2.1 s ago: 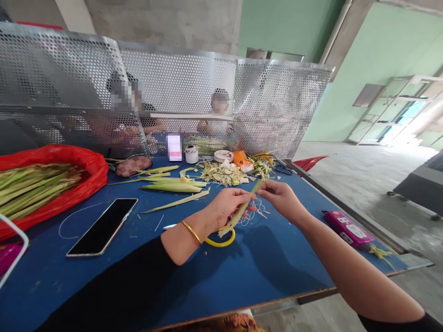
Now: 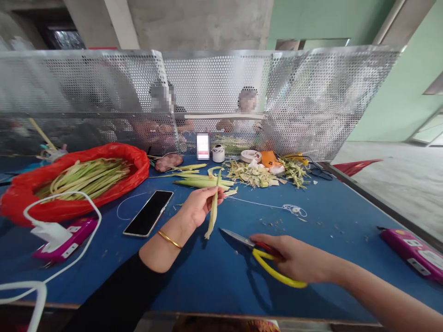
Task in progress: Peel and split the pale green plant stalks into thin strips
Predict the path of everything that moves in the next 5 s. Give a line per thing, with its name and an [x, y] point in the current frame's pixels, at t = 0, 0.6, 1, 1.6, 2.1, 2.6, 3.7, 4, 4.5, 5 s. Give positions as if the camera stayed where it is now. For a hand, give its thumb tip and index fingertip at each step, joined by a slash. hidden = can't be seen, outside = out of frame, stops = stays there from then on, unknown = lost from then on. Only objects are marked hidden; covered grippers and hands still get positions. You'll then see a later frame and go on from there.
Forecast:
bunch of pale green plant strips: [214, 207] [214, 209] [213, 209] [213, 211] [214, 210] [215, 212] [221, 216] [221, 219] [217, 213] [214, 216]
scissors with red and yellow handles: [259, 251] [297, 237] [293, 242] [283, 231] [292, 214] [294, 204] stops
short piece of white string: hidden hidden hidden hidden [234, 209] hidden hidden hidden [233, 201] [235, 194]
left hand: [219, 190]/[222, 189] [217, 189]/[221, 189] [216, 190]/[219, 189] [217, 190]/[220, 190] [218, 191]/[221, 192] [223, 193]/[227, 196] [233, 198]/[236, 203] [233, 198]/[236, 203] [227, 196]/[229, 201] [224, 195]/[225, 197]
right hand: [274, 265]/[250, 243] [305, 229]/[301, 254] [300, 232]/[300, 264] [282, 220]/[281, 234] [289, 215]/[291, 217] [227, 209]/[223, 200] [226, 213]/[224, 205] [223, 215]/[225, 224] [237, 196]/[239, 204] [247, 192]/[247, 198]

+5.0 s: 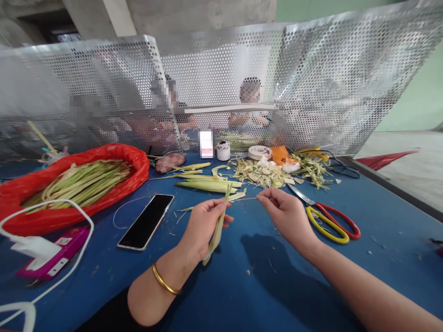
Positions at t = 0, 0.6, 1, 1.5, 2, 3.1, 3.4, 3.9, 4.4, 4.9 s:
bunch of pale green plant strips: [219, 228] [228, 233] [241, 216] [254, 226] [189, 241] [240, 215] [257, 234] [240, 209] [244, 224] [237, 208]
short piece of white string: [244, 199] [244, 213] [247, 219] [252, 227] hidden hidden [251, 224] [246, 222] [241, 220] [236, 218]
left hand: [230, 202]/[231, 204] [241, 211]/[243, 216] [240, 219]/[243, 223] [253, 229]/[252, 234] [237, 223]/[241, 231] [235, 219]/[240, 226] [246, 231]/[250, 239] [234, 215]/[240, 220] [240, 228]/[241, 237] [233, 213]/[237, 219]
right hand: [258, 197]/[258, 204] [246, 210]/[248, 219] [249, 218]/[246, 225] [248, 219]/[255, 225] [247, 223]/[247, 234] [244, 224]/[242, 234] [250, 212]/[253, 219] [243, 223]/[239, 232] [247, 216]/[246, 225] [244, 227]/[243, 235]

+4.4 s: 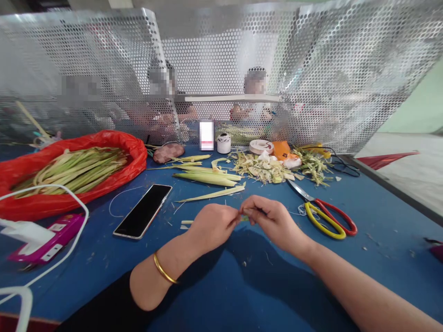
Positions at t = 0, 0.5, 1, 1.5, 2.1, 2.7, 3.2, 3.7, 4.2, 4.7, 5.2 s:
bunch of pale green plant strips: [243, 217] [236, 201] [236, 208] [231, 231] [213, 238] [215, 243] [219, 242] [217, 244] [218, 243] [220, 240] [223, 241]
left hand: [238, 221]/[239, 230] [232, 206]/[236, 212] [231, 214]/[234, 221] [235, 219]/[241, 224] [235, 217]/[230, 221] [242, 223]/[243, 222] [243, 223]/[241, 225] [246, 219]/[240, 219] [243, 219]/[239, 216] [236, 214]/[239, 215] [237, 211]/[238, 213]
right hand: [246, 209]/[245, 217] [242, 220]/[241, 227] [242, 220]/[239, 230] [250, 219]/[245, 226] [250, 226]/[247, 235] [245, 218]/[246, 225] [249, 205]/[242, 195] [246, 217]/[244, 221] [245, 216]/[242, 219] [246, 216]/[238, 214] [240, 215]/[237, 216]

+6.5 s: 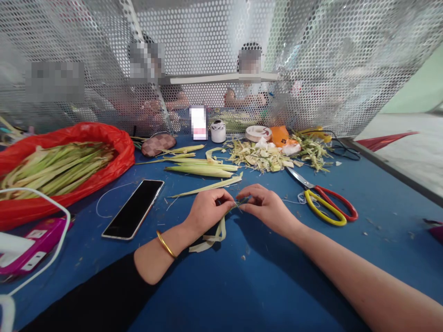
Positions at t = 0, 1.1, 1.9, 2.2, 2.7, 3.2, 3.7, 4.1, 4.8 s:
bunch of pale green plant strips: [218, 231] [218, 230] [216, 223] [217, 227] [215, 229] [213, 234] [210, 241] [212, 240] [212, 235]
short piece of white string: [238, 204] [237, 205] [231, 198] [230, 200] hidden hidden hidden hidden hidden
left hand: [234, 203]/[234, 207] [235, 204]/[234, 207] [222, 198]/[221, 203] [224, 199]/[223, 204] [232, 198]/[231, 203] [232, 203]/[230, 209] [232, 214]/[234, 218] [238, 215]/[237, 220] [233, 212]/[235, 210]
right hand: [241, 205]/[237, 201] [242, 205]/[240, 209] [244, 207]/[240, 213] [241, 212]/[237, 218] [244, 213]/[240, 218] [246, 216]/[241, 220] [236, 205]/[237, 209] [239, 198]/[235, 204] [238, 217]/[236, 223]

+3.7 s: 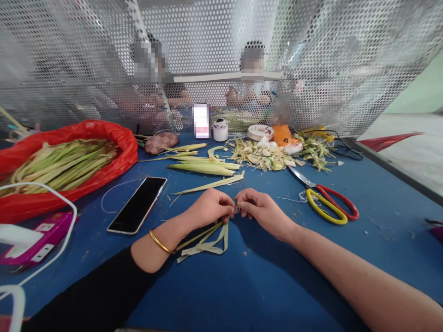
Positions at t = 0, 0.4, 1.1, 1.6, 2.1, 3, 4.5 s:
bunch of pale green plant strips: [213, 236] [214, 236] [215, 231] [218, 231] [224, 234] [224, 232] [224, 223]
left hand: [234, 211]/[236, 215] [240, 211]/[238, 216] [235, 209]/[237, 207] [235, 210]/[237, 210] [234, 203]/[235, 207] [237, 202]/[235, 205] [229, 199]/[230, 205]
right hand: [238, 202]/[239, 206] [241, 195]/[238, 201] [240, 214]/[237, 219] [242, 208]/[235, 206] [240, 207]/[234, 206] [241, 206]/[236, 204] [242, 203]/[245, 211]

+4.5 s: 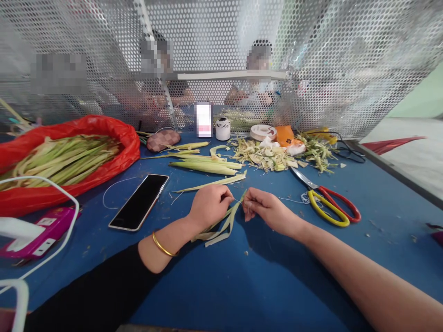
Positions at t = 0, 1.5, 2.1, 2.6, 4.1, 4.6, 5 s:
bunch of pale green plant strips: [226, 222] [220, 217] [214, 215] [213, 215] [222, 201] [222, 201] [217, 217]
scissors with red and yellow handles: [318, 194] [318, 194] [318, 194] hidden [283, 261] [273, 254] [299, 228]
short piece of white string: [237, 201] [239, 201] [227, 207] [228, 204] hidden hidden hidden
left hand: [231, 198]/[232, 204] [244, 196]/[237, 202] [238, 192]/[230, 196] [235, 193]/[230, 195] [237, 198]/[234, 188] [238, 200]/[234, 190] [233, 188]/[233, 192]
right hand: [244, 202]/[248, 210] [240, 203]/[240, 205] [286, 208]/[280, 206] unknown

